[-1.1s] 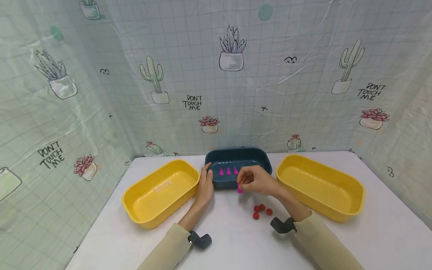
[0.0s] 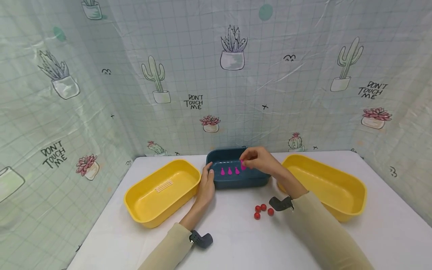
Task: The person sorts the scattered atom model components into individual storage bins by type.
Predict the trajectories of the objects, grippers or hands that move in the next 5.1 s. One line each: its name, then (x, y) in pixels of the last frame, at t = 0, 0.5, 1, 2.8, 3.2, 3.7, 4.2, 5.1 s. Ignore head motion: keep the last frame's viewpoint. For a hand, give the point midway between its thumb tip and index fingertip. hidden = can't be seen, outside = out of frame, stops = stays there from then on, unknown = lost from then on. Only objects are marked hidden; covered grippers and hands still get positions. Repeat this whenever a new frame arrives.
right hand: (240, 162) (240, 159) (240, 159) (242, 168) (242, 168) (243, 163) (248, 157) (319, 159)

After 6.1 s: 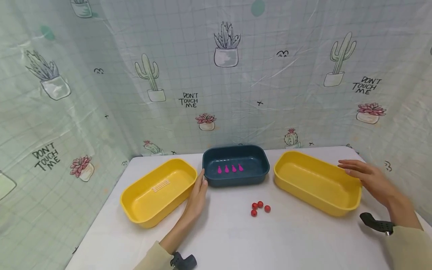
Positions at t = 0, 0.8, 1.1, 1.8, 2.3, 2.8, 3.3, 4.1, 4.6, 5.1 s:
red atom ball: (254, 213) (254, 213) (254, 213) (254, 213) (254, 213) (252, 213) (251, 213) (250, 200) (257, 195) (261, 180)
left hand: (203, 175) (221, 188) (236, 190) (253, 207) (254, 212) (253, 214) (251, 215) (249, 201) (255, 195) (262, 181)
right hand: (341, 167) (334, 172) (334, 172) (333, 172) (333, 172) (333, 172) (333, 171) (333, 168) stops

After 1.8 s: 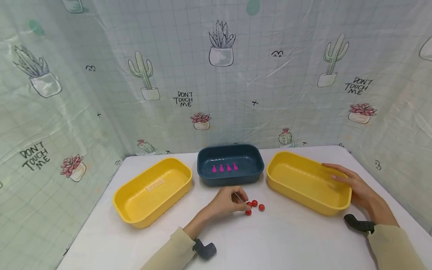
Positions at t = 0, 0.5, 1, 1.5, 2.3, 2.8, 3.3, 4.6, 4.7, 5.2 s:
red atom ball: (248, 212) (248, 213) (247, 212) (246, 212) (245, 199) (252, 194) (257, 180) (293, 168) (295, 169) (301, 168)
left hand: (247, 206) (248, 211) (247, 213) (245, 214) (244, 200) (249, 194) (256, 180) (290, 168) (292, 170) (299, 170)

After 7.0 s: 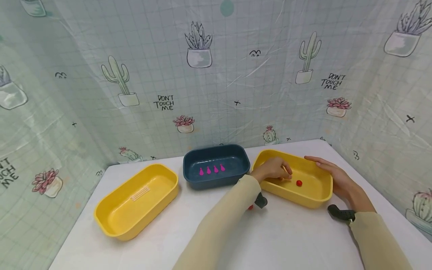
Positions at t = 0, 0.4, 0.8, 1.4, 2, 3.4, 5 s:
left hand: (290, 176) (290, 171) (288, 169) (265, 165) (242, 180) (237, 204) (238, 204)

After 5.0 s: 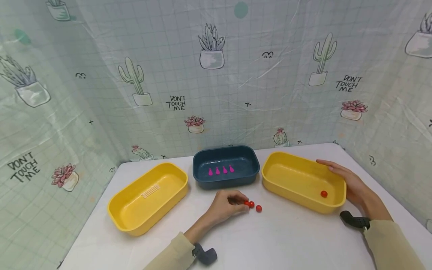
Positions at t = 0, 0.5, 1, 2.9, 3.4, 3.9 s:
red atom ball: (246, 203) (246, 202) (247, 201) (281, 165) (287, 165) (294, 170)
left hand: (247, 205) (246, 203) (247, 201) (281, 167) (288, 167) (296, 172)

